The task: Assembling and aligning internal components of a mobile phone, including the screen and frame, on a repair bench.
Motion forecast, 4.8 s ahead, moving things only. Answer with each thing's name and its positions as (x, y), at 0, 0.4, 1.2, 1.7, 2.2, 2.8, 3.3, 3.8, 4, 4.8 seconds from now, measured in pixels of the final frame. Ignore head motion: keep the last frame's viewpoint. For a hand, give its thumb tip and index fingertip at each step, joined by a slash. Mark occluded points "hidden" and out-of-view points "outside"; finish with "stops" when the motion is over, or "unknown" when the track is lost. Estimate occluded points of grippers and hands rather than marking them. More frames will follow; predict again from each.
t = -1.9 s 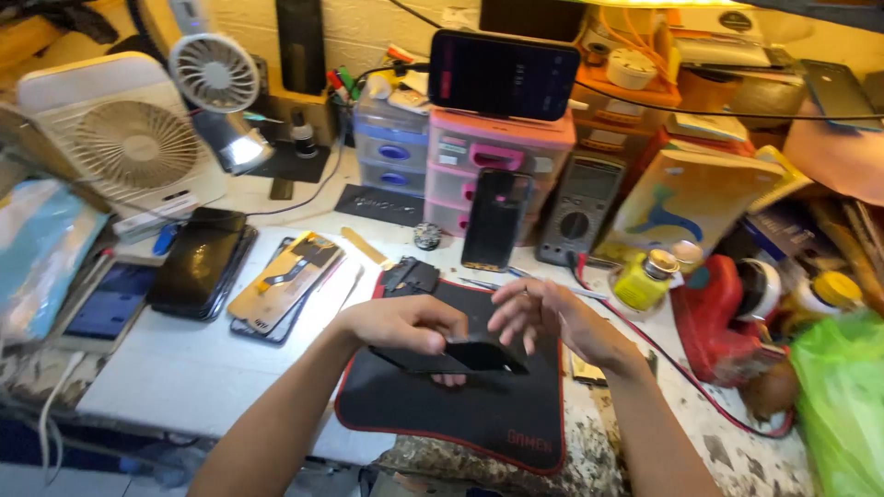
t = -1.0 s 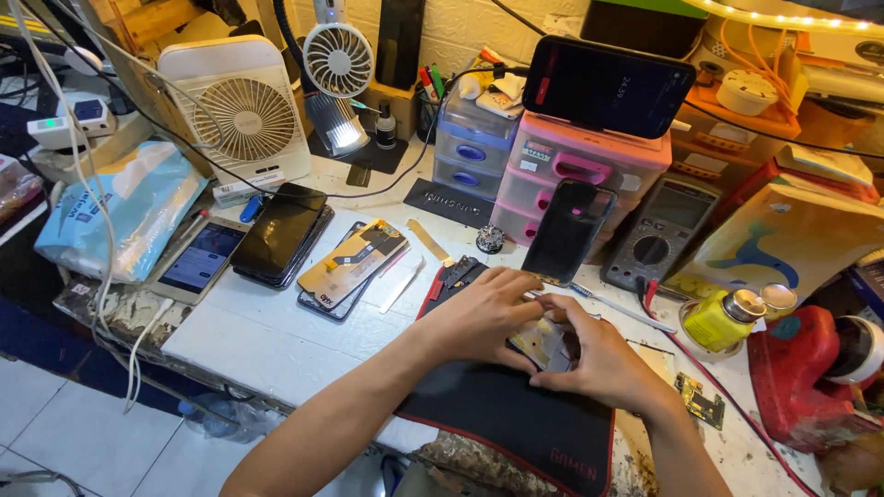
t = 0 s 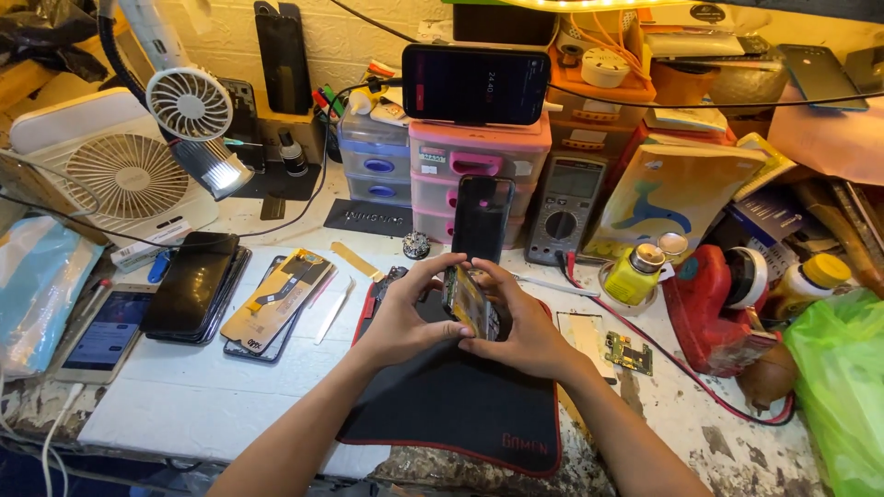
opened phone body with exposed metal frame: (472, 302) (473, 299) (525, 276) (605, 251) (671, 243) (661, 250) (503, 288) (448, 260) (449, 260) (459, 272)
left hand: (472, 336)/(462, 252) (475, 332)/(453, 237) (389, 265)/(376, 253) (394, 271)/(377, 239) (404, 274)/(395, 243) (405, 275)/(395, 244) (422, 266)/(451, 267) (437, 291)/(434, 267) (438, 290)/(432, 265) (442, 295)/(443, 267)
right hand: (464, 351)/(473, 261) (465, 343)/(479, 254) (515, 282)/(550, 228) (618, 248)/(635, 217) (685, 242)/(707, 215) (718, 250)/(633, 216) (509, 304)/(478, 271) (524, 284)/(523, 253) (528, 283)/(523, 266) (499, 298)/(495, 246)

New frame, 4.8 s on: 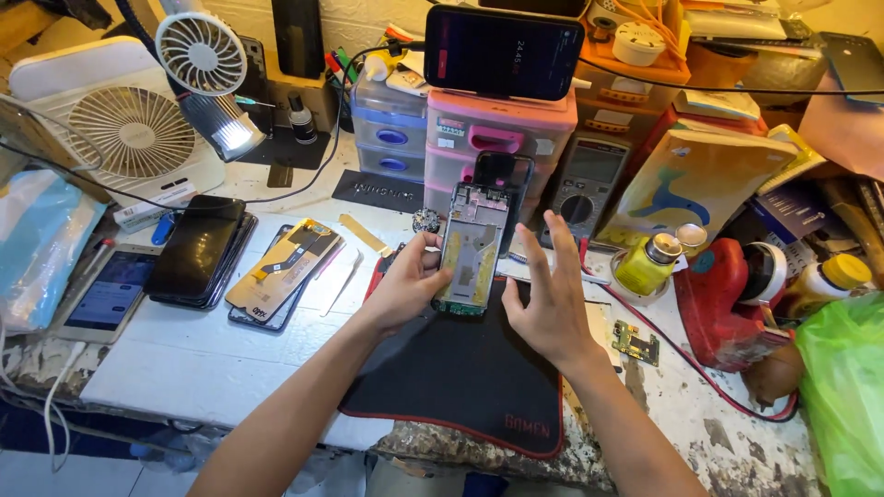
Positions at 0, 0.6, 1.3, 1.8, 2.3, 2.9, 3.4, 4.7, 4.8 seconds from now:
opened phone body with exposed metal frame: (472, 250) (473, 239) (533, 248) (544, 254) (546, 251) (543, 249) (505, 265) (540, 250) (552, 244)
cracked phone screen with gold backing: (285, 268) (285, 268) (285, 268) (285, 268) (311, 252) (319, 244) (461, 266) (403, 226) (431, 242)
left hand: (454, 272)/(456, 244) (459, 284)/(460, 230) (474, 303)/(503, 246) (348, 262)/(334, 224) (298, 270)/(297, 247) (337, 270)/(293, 225) (443, 302)/(457, 231) (433, 270)/(425, 212) (457, 291)/(439, 210)
right hand: (511, 280)/(513, 226) (493, 277)/(483, 271) (474, 294)/(523, 228) (482, 285)/(537, 232) (484, 283)/(537, 230) (482, 285)/(534, 228) (497, 342)/(486, 268) (538, 297)/(504, 242) (538, 292)/(517, 236)

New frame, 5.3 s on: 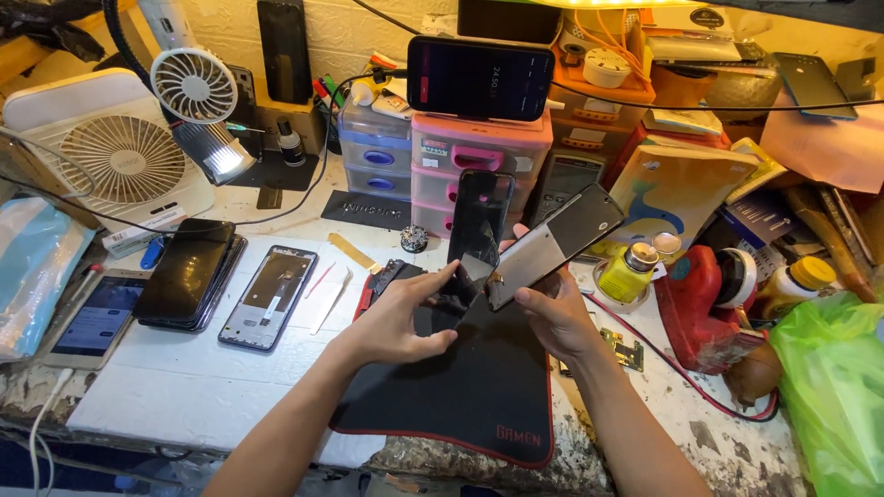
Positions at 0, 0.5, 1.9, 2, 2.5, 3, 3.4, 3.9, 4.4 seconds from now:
opened phone body with exposed metal frame: (552, 246) (536, 254) (529, 256) (531, 254) (528, 256) (522, 258) (520, 260) (508, 269) (496, 285)
cracked phone screen with gold backing: (467, 271) (470, 275) (489, 273) (489, 273) (476, 277) (475, 277) (475, 278) (471, 267) (451, 262)
left hand: (455, 341)/(460, 262) (453, 342)/(461, 260) (449, 325)/(462, 263) (450, 325)/(463, 266) (451, 323)/(464, 265) (451, 323)/(464, 268) (452, 324)/(464, 267) (448, 316)/(441, 237) (440, 323)/(427, 227)
right hand: (520, 290)/(525, 233) (500, 313)/(510, 255) (483, 302)/(504, 258) (486, 302)/(505, 258) (480, 297)/(496, 259) (489, 287)/(493, 263) (482, 298)/(492, 267) (465, 323)/(476, 274) (455, 337)/(474, 256)

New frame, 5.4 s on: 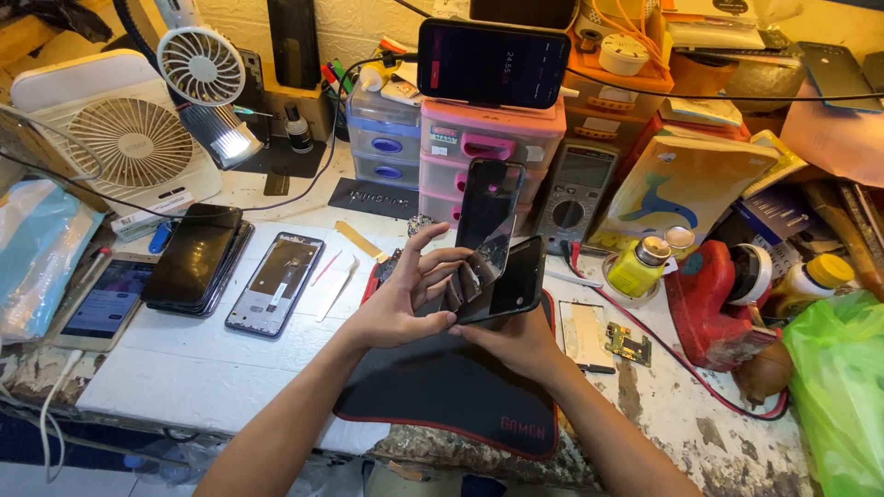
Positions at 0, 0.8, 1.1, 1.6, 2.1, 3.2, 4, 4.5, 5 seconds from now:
opened phone body with exposed metal frame: (507, 280) (502, 275) (503, 274) (505, 270) (527, 260) (495, 298) (482, 288) (437, 269) (431, 250)
cracked phone screen with gold backing: (481, 264) (489, 259) (493, 259) (502, 260) (523, 257) (491, 294) (480, 287) (436, 268) (431, 249)
left hand: (454, 327)/(448, 225) (466, 319)/(459, 232) (468, 318)/(468, 239) (469, 313)/(479, 258) (485, 327)/(507, 286) (479, 325)/(501, 275) (473, 298)/(419, 216) (422, 251)/(411, 239) (424, 250)/(398, 220)
right hand: (453, 327)/(462, 287) (454, 324)/(473, 273) (462, 320)/(480, 273) (466, 321)/(485, 267) (521, 289)/(499, 243) (491, 352)/(467, 299) (511, 292)/(461, 310) (488, 275)/(473, 293) (475, 287)/(472, 289)

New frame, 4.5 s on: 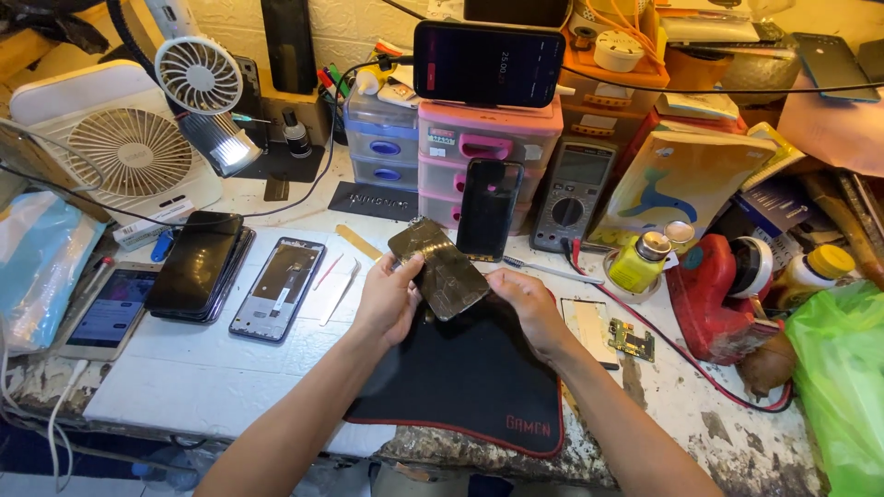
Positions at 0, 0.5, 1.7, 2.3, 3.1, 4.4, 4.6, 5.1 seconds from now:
opened phone body with exposed metal frame: (439, 271) (432, 252) (462, 277) (438, 255) (440, 257) (441, 257) (440, 257) (432, 253)
cracked phone screen with gold backing: (438, 269) (432, 251) (461, 275) (438, 253) (440, 256) (441, 255) (440, 255) (432, 252)
left hand: (423, 253)/(412, 241) (426, 252)/(398, 223) (454, 276)/(448, 232) (417, 251)/(412, 225) (420, 253)/(413, 233) (423, 252)/(412, 232) (422, 249)/(417, 231) (413, 247)/(406, 225)
right hand: (490, 275)/(475, 293) (478, 288)/(475, 289) (483, 281)/(487, 299) (498, 271)/(482, 307) (471, 290)/(462, 316) (480, 292)/(470, 318) (481, 291)/(464, 314) (462, 319)/(458, 317)

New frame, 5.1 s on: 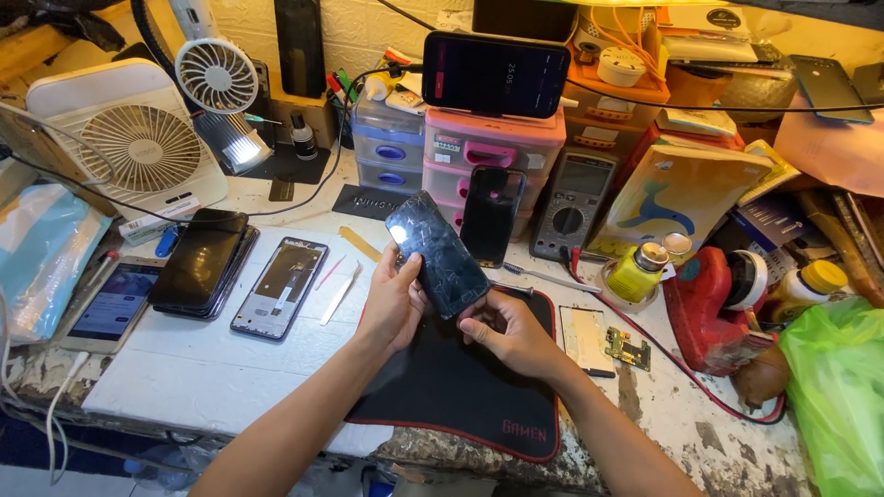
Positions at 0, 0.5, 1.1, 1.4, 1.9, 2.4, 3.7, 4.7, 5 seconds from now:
opened phone body with exposed metal frame: (437, 257) (441, 256) (437, 279) (467, 302) (468, 309) (465, 309) (501, 261) (511, 253) (517, 261)
cracked phone screen with gold backing: (437, 255) (441, 254) (439, 279) (467, 301) (468, 307) (465, 307) (501, 260) (511, 251) (515, 259)
left hand: (418, 250)/(412, 228) (421, 254)/(413, 228) (423, 263)/(430, 235) (467, 288)/(468, 256) (473, 292)/(472, 256) (470, 290)/(470, 257) outside (476, 267)/(484, 257) (499, 288)/(499, 269)
right hand: (464, 322)/(461, 321) (479, 299)/(465, 325) (474, 322)/(461, 325) (491, 298)/(481, 298) (503, 286)/(488, 311) (485, 299)/(474, 304) (520, 272)/(520, 270) (524, 266)/(523, 256) (527, 266)/(516, 251)

